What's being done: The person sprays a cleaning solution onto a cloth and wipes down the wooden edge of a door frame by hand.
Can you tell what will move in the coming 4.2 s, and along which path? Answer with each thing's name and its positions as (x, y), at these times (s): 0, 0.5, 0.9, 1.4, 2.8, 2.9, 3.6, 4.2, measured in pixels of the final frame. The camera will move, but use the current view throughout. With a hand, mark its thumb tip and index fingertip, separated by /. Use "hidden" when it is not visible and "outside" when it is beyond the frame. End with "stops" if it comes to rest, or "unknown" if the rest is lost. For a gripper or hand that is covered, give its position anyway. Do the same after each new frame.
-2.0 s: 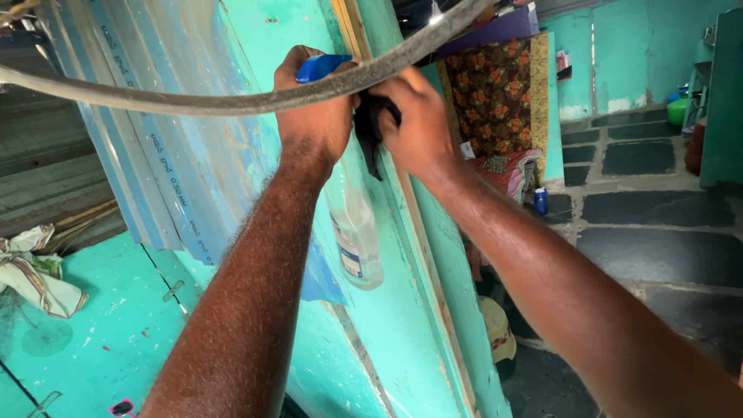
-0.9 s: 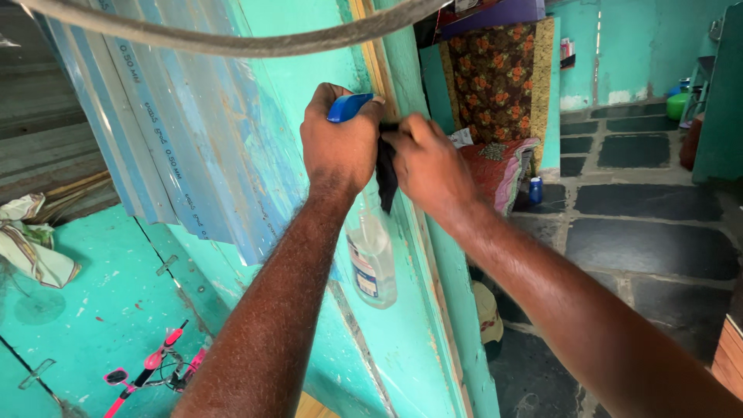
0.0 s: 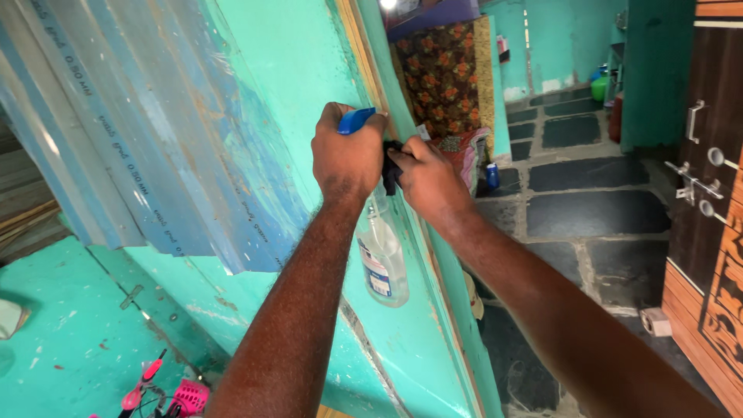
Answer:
clear spray bottle with blue nozzle: (378, 237) (388, 257) (400, 259) (397, 257) (371, 228) (374, 220) (397, 210) (389, 216)
small dark cloth: (392, 166) (394, 170) (386, 131) (388, 110) (405, 161) (411, 153) (410, 80) (395, 97)
left hand: (383, 117)/(363, 128) (386, 141)/(369, 157) (391, 142)/(370, 157) (389, 137)/(367, 151) (365, 108)/(351, 122) (368, 105)/(352, 119) (373, 87)/(358, 104) (367, 95)/(351, 112)
right hand: (407, 178)/(391, 152) (409, 180)/(392, 154) (403, 146)/(389, 121) (406, 132)/(393, 102) (418, 150)/(402, 124) (418, 142)/(401, 118) (427, 60)/(419, 37) (396, 98)/(394, 78)

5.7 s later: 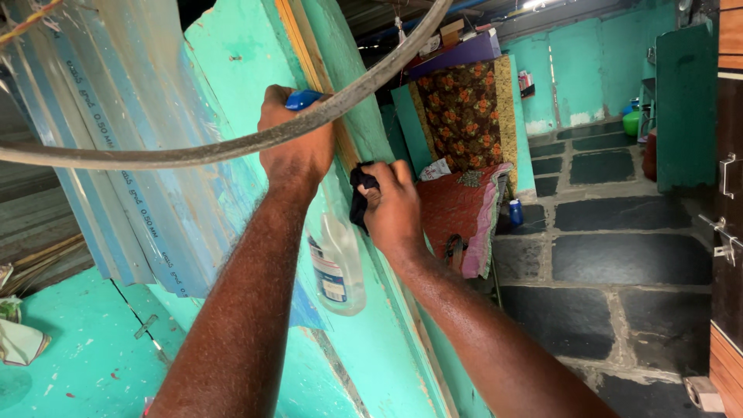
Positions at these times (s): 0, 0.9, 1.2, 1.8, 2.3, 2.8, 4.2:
clear spray bottle with blue nozzle: (331, 238) (339, 250) (339, 261) (344, 259) (339, 214) (329, 206) (305, 159)
small dark cloth: (361, 193) (361, 198) (343, 143) (339, 99) (351, 155) (340, 137) (330, 95)
left hand: (330, 99)/(304, 106) (322, 111)/(299, 122) (319, 116)/(299, 126) (333, 119)/(316, 130) (317, 74)/(298, 85) (311, 55)/(291, 67) outside/(258, 1)
right hand: (368, 188)/(366, 172) (363, 187)/(364, 167) (348, 126)/(349, 108) (340, 99)/(343, 90) (349, 140)/(349, 119) (345, 122)/(347, 111) (336, 100)/(341, 94)

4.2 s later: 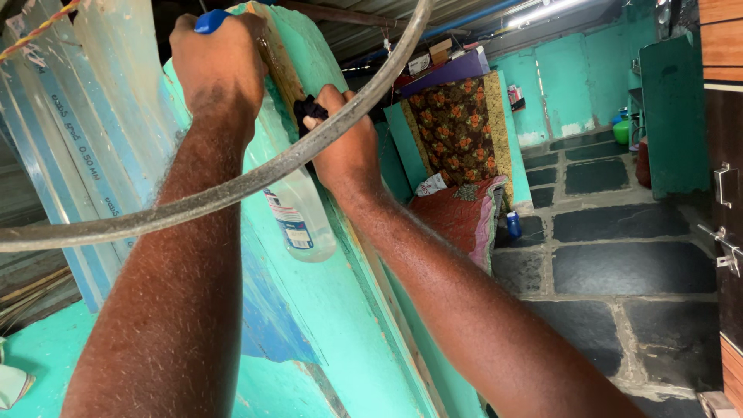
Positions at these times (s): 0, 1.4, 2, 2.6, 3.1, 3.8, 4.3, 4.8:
clear spray bottle with blue nozzle: (284, 183) (280, 208) (253, 239) (293, 228) (279, 235) (283, 260) (307, 305) (309, 325)
small dark cloth: (309, 115) (308, 116) (277, 51) (285, 63) (280, 83) (307, 151) (333, 224) (335, 214)
left hand: (254, 19)/(226, 22) (236, 34)/(211, 47) (221, 79)/(196, 93) (254, 63)/(231, 80) (234, 67)/(207, 82) (241, 90)/(213, 103) (282, 144)/(264, 156) (283, 164)/(258, 168)
right hand: (315, 121)/(321, 114) (308, 114)/(314, 108) (277, 26)/(289, 19) (276, 37)/(287, 35) (279, 55)/(296, 44) (309, 123)/(317, 118) (340, 214)/(344, 201) (339, 207)/(340, 193)

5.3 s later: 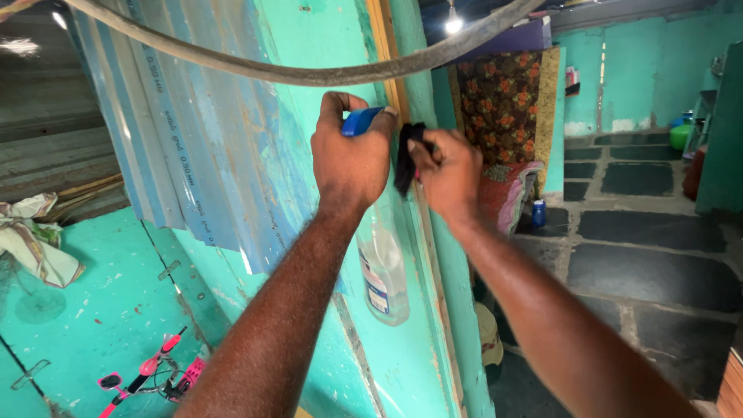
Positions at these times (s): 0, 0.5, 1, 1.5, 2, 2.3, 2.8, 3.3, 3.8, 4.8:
clear spray bottle with blue nozzle: (378, 253) (388, 281) (385, 293) (386, 282) (390, 291) (389, 293) (378, 305) (370, 317) (379, 323) (407, 345)
small dark cloth: (407, 156) (421, 188) (416, 187) (422, 220) (420, 240) (402, 168) (406, 208) (405, 251) (406, 205) (431, 289)
left hand: (390, 116)/(364, 123) (398, 160)/(378, 164) (406, 171)/(385, 170) (405, 163)/(381, 166) (398, 172)/(373, 169) (394, 180)/(370, 176) (388, 190)/(365, 185) (383, 201)/(361, 196) (385, 211)/(367, 208) (412, 249)/(394, 246)
right hand: (414, 151)/(421, 142) (421, 184)/(425, 177) (419, 179)/(422, 175) (426, 207)/(430, 203) (423, 230)/(431, 226) (406, 179)/(407, 161) (415, 217)/(415, 201) (419, 253)/(411, 226) (396, 227)/(400, 210) (434, 291)/(440, 277)

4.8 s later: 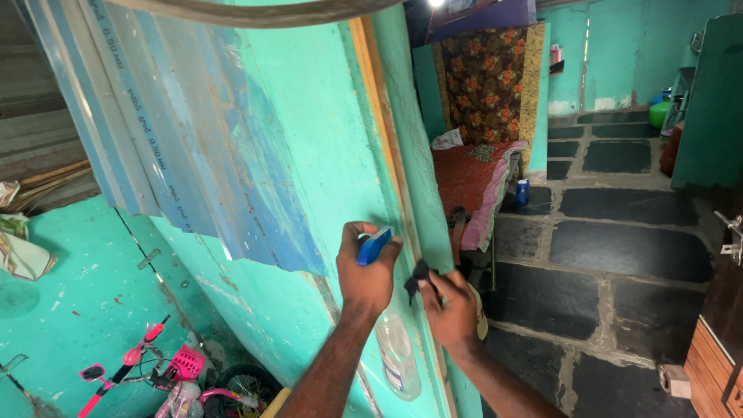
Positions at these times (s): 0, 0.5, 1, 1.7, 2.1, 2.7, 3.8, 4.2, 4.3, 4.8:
clear spray bottle with blue nozzle: (394, 339) (394, 352) (402, 356) (411, 343) (421, 326) (427, 351) (424, 348) (411, 370) (411, 369) (380, 384)
small dark cloth: (418, 279) (419, 276) (423, 280) (423, 274) (423, 274) (430, 285) (396, 153) (409, 251) (399, 223) (407, 283)
left hand: (396, 239)/(378, 237) (403, 263)/(384, 260) (408, 270)/(391, 268) (412, 268)/(397, 268) (412, 239)/(395, 244) (421, 260)/(402, 263) (405, 257)/(390, 262) (399, 279)/(382, 280) (401, 278)/(383, 280) (377, 295)/(360, 294)
right hand: (421, 281)/(427, 265) (420, 279)/(430, 269) (423, 286)/(429, 277) (424, 281)/(431, 273) (426, 282)/(435, 275) (424, 289)/(432, 280) (401, 158)/(405, 149) (411, 244)/(416, 239) (404, 226)/(409, 217) (412, 287)/(416, 275)

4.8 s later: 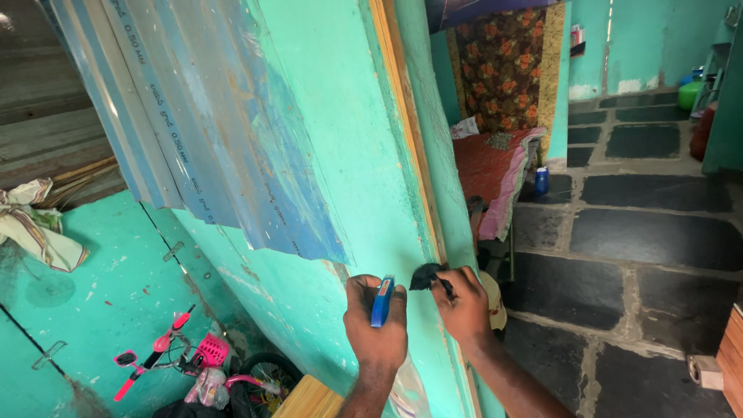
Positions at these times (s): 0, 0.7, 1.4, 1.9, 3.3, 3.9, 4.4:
clear spray bottle with blue nozzle: (403, 377) (393, 399) (379, 417) (412, 404) (456, 382) (455, 392) (443, 400)
small dark cloth: (427, 276) (428, 298) (428, 309) (430, 262) (443, 251) (457, 341) (447, 316)
left hand: (398, 288)/(381, 287) (403, 315)/(388, 312) (394, 333)/(379, 328) (414, 323)/(401, 322) (443, 314)/(432, 313) (445, 326)/(431, 327) (442, 342)/(427, 339)
right hand: (433, 280)/(437, 268) (435, 300)/(439, 290) (441, 313)/(442, 304) (424, 262)/(437, 255) (442, 257)/(449, 248) (455, 340)/(459, 333) (449, 317)/(455, 309)

